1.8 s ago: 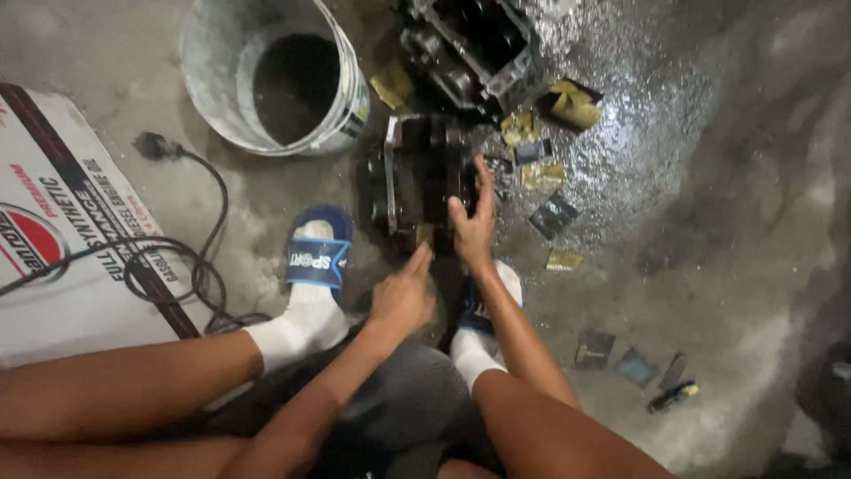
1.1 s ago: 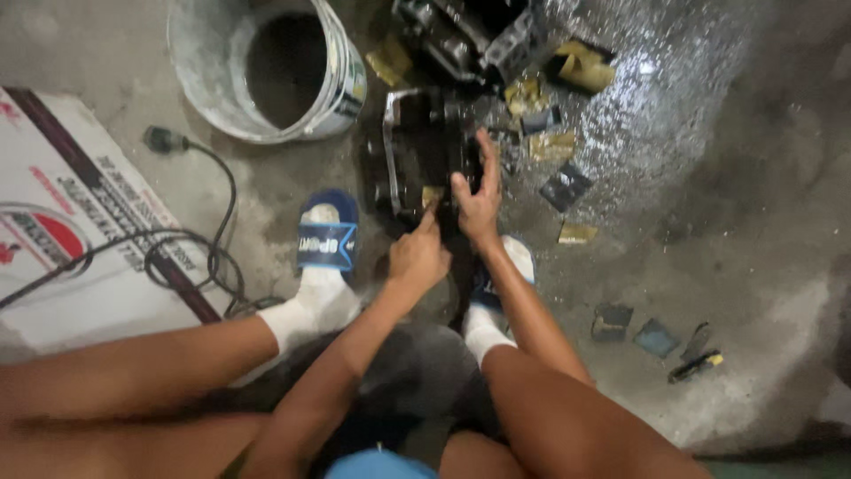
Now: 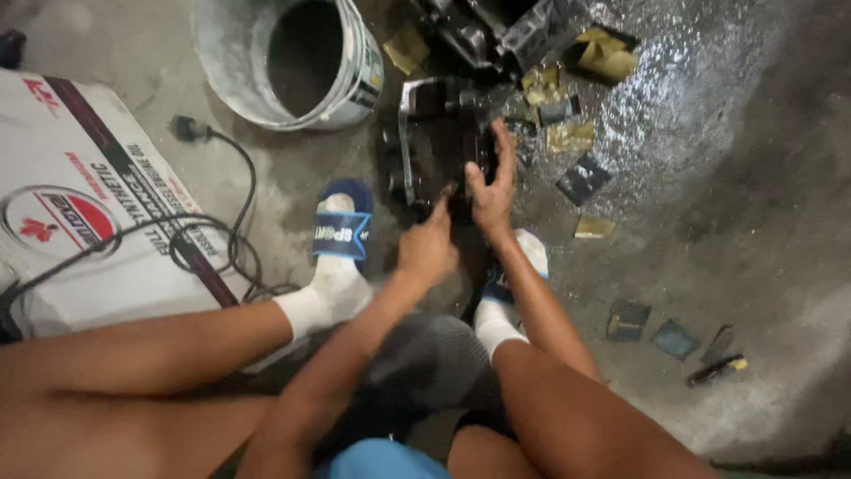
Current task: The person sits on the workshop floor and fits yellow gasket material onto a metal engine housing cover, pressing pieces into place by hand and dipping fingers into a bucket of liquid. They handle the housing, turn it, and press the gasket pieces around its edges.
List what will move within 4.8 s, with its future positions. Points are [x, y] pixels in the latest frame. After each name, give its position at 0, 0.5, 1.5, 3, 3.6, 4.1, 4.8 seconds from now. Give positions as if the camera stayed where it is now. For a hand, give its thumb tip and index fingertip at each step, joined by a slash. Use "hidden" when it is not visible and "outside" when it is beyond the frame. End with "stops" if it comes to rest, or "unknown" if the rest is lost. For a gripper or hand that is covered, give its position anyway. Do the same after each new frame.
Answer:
black sandpaper piece with yellow back: [598, 43] [598, 43] [598, 43] [598, 43] [617, 81] [517, 225] [514, 240]
small folded yellow sandpaper: [448, 192] [435, 214] [420, 208] hidden hidden hidden hidden
left hand: [445, 257]/[439, 213] [439, 248]/[439, 204] [398, 224]/[399, 212] [415, 184]/[402, 150] [439, 193]/[440, 170] [515, 227]/[515, 218] [486, 250]/[503, 212]
right hand: [468, 163]/[495, 126] [467, 164]/[495, 125] [508, 183]/[527, 165] [593, 106]/[610, 97] [626, 93]/[618, 98] [526, 232]/[519, 223] [525, 250]/[521, 231]

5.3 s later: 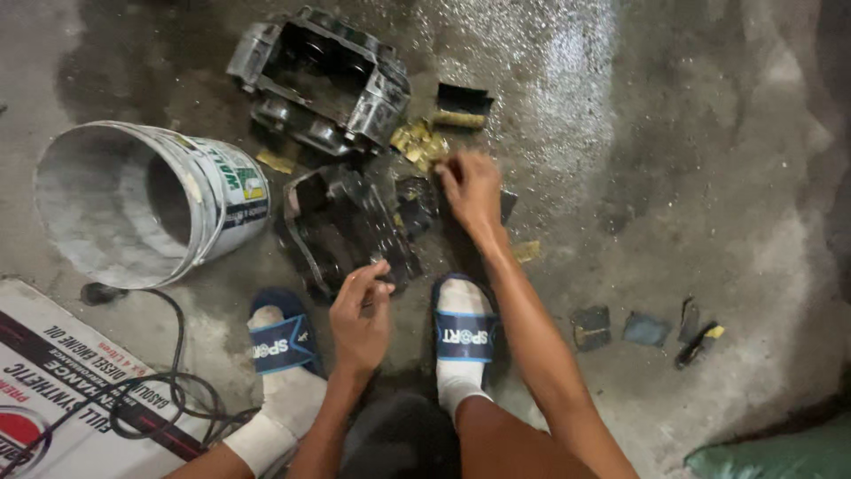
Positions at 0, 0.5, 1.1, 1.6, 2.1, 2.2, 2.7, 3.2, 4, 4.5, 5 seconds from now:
curled black and yellow sandpaper sheet: [463, 106] [460, 112] [474, 136] [474, 105] [476, 96] stops
black sandpaper piece with yellow back: hidden hidden [461, 146] [461, 146] [446, 214] [431, 269] [416, 302] [478, 310] [410, 335] [437, 316] [428, 323]
left hand: [381, 285]/[383, 264] [397, 287]/[399, 270] [402, 296]/[405, 279] [404, 295]/[406, 276] [404, 294]/[401, 268] [400, 291]/[401, 264] [406, 314]/[407, 290] [403, 331]/[402, 322] [389, 325]/[409, 319] [427, 335]/[430, 301] [431, 344]/[439, 313]
right hand: [435, 167]/[445, 161] [476, 146]/[477, 124] [478, 161]/[485, 155] [472, 155]/[491, 105] [481, 230]/[463, 214] [459, 283]/[438, 265] [430, 315]/[433, 301] [495, 306]/[494, 286] [429, 327]/[432, 315] [442, 319]/[445, 308] [445, 317]/[437, 305]

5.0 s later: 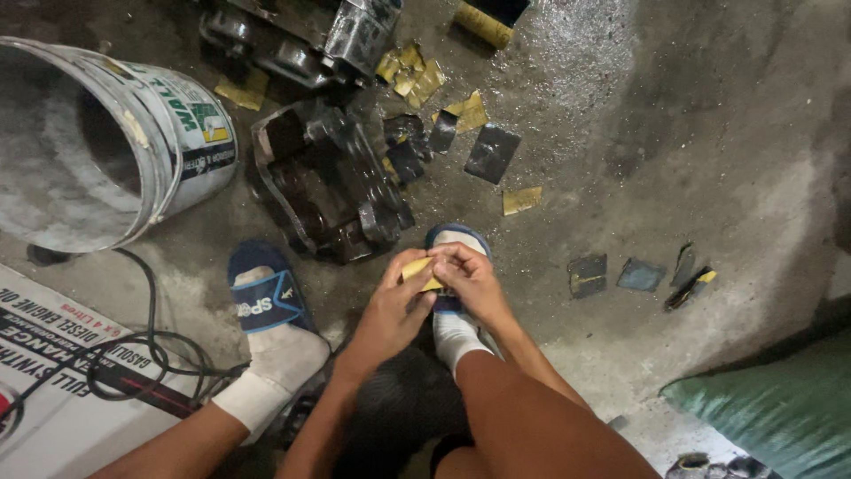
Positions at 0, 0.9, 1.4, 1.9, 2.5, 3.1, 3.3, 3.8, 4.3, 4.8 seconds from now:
black sandpaper piece with yellow back: [422, 273] [438, 280] [455, 268] [294, 365] outside [158, 434] [187, 419] [137, 417] [162, 385] [111, 348]
left hand: [427, 296]/[435, 263] [424, 270]/[426, 267] [441, 277]/[442, 272] [268, 362]/[300, 368] outside [86, 405]/[118, 408] [96, 429]/[151, 408] [131, 449]/[136, 443] [132, 448]/[140, 439] [142, 399]/[115, 410]
right hand: [439, 267]/[430, 254] [447, 272]/[449, 273] [468, 268]/[468, 265] [317, 347]/[350, 327] outside outside/[153, 472] [152, 434]/[185, 413] [171, 410]/[152, 386] [187, 344]/[194, 327] [185, 333]/[160, 290]

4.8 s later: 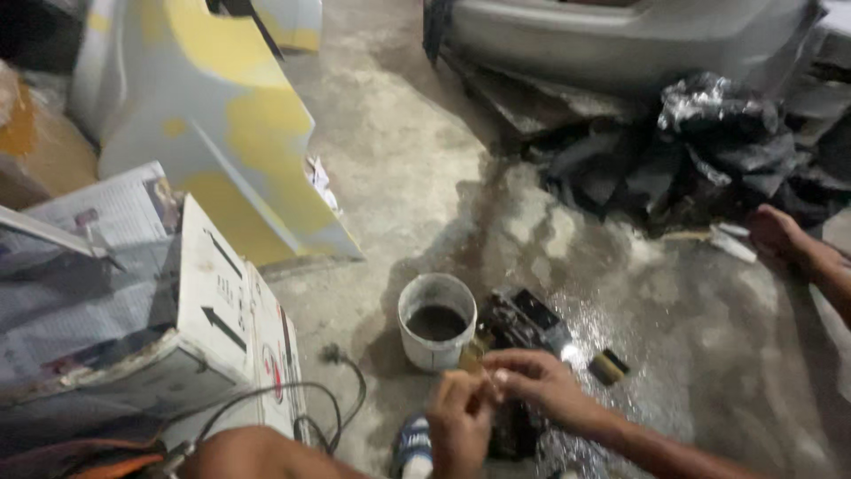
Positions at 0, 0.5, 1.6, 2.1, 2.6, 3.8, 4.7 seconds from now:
black sandpaper piece with yellow back: [476, 366] [497, 389] [500, 382] [478, 381] [497, 358] [400, 404] [575, 413]
left hand: [486, 384]/[481, 378] [483, 381]/[476, 372] [498, 395]/[500, 389] [446, 385]/[452, 382] [480, 377]/[489, 361] [394, 381]/[387, 380] [537, 402]/[528, 380]
right hand: [505, 377]/[492, 364] [515, 385]/[503, 379] [507, 391]/[512, 379] [541, 343]/[542, 341] [501, 362]/[493, 346] [556, 344]/[552, 351] [604, 417]/[603, 392]

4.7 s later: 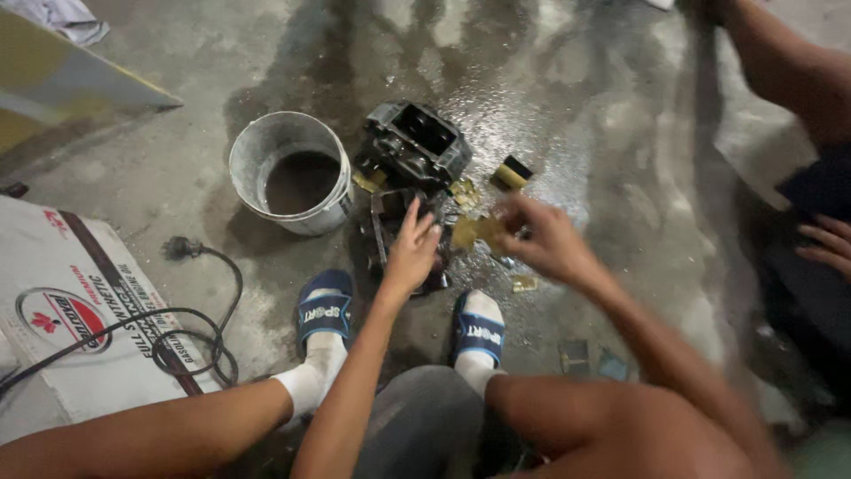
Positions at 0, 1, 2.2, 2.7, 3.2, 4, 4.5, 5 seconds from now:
black sandpaper piece with yellow back: [476, 234] [512, 180] [512, 180] [512, 180] [512, 180] [512, 180] [512, 180] [509, 187]
left hand: [435, 235]/[424, 213] [318, 225]/[314, 218] [320, 237]/[317, 228] [311, 242]/[314, 230] [308, 240]/[308, 234] [319, 228]/[316, 234] [325, 226]/[318, 217] [324, 232]/[321, 229]
right hand: [503, 242]/[501, 215] [441, 243]/[447, 232] [357, 199]/[356, 197] [430, 196]/[426, 182] [475, 256]/[476, 252] [398, 181]/[393, 143] [433, 179]/[420, 130] [439, 168]/[424, 129]

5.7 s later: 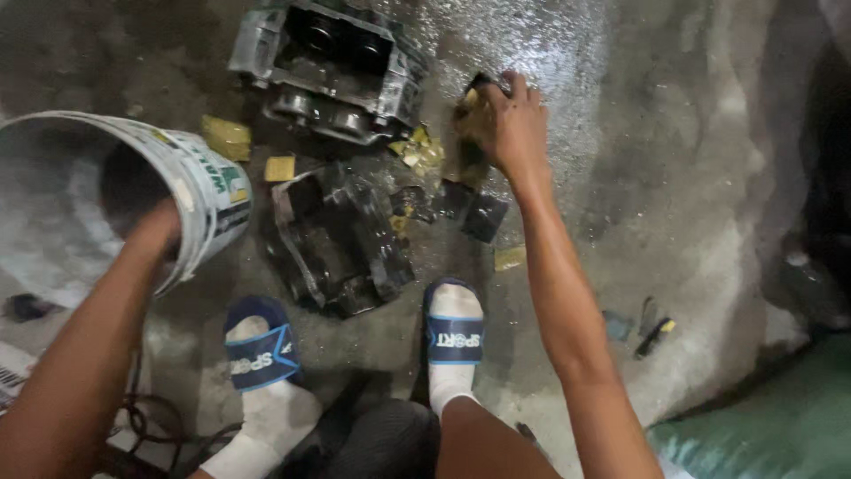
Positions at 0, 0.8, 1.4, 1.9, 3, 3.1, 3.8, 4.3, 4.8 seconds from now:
curled black and yellow sandpaper sheet: [479, 98] [463, 128] stops
black sandpaper piece with yellow back: [471, 122] [450, 197] stops
left hand: [230, 199]/[229, 188] [149, 222]/[142, 223] [179, 260]/[176, 260] [245, 192]/[229, 181] [161, 165]/[166, 152] [196, 173]/[198, 166] [315, 251]/[324, 222] [264, 226]/[257, 210] [301, 256]/[284, 231]
right hand: [480, 130]/[484, 87] [339, 268]/[387, 191] [349, 242]/[382, 176] [361, 230]/[387, 167] [338, 221]/[348, 177] [333, 240]/[330, 214] [343, 196]/[312, 198] [371, 203]/[363, 193] [375, 205]/[368, 194]

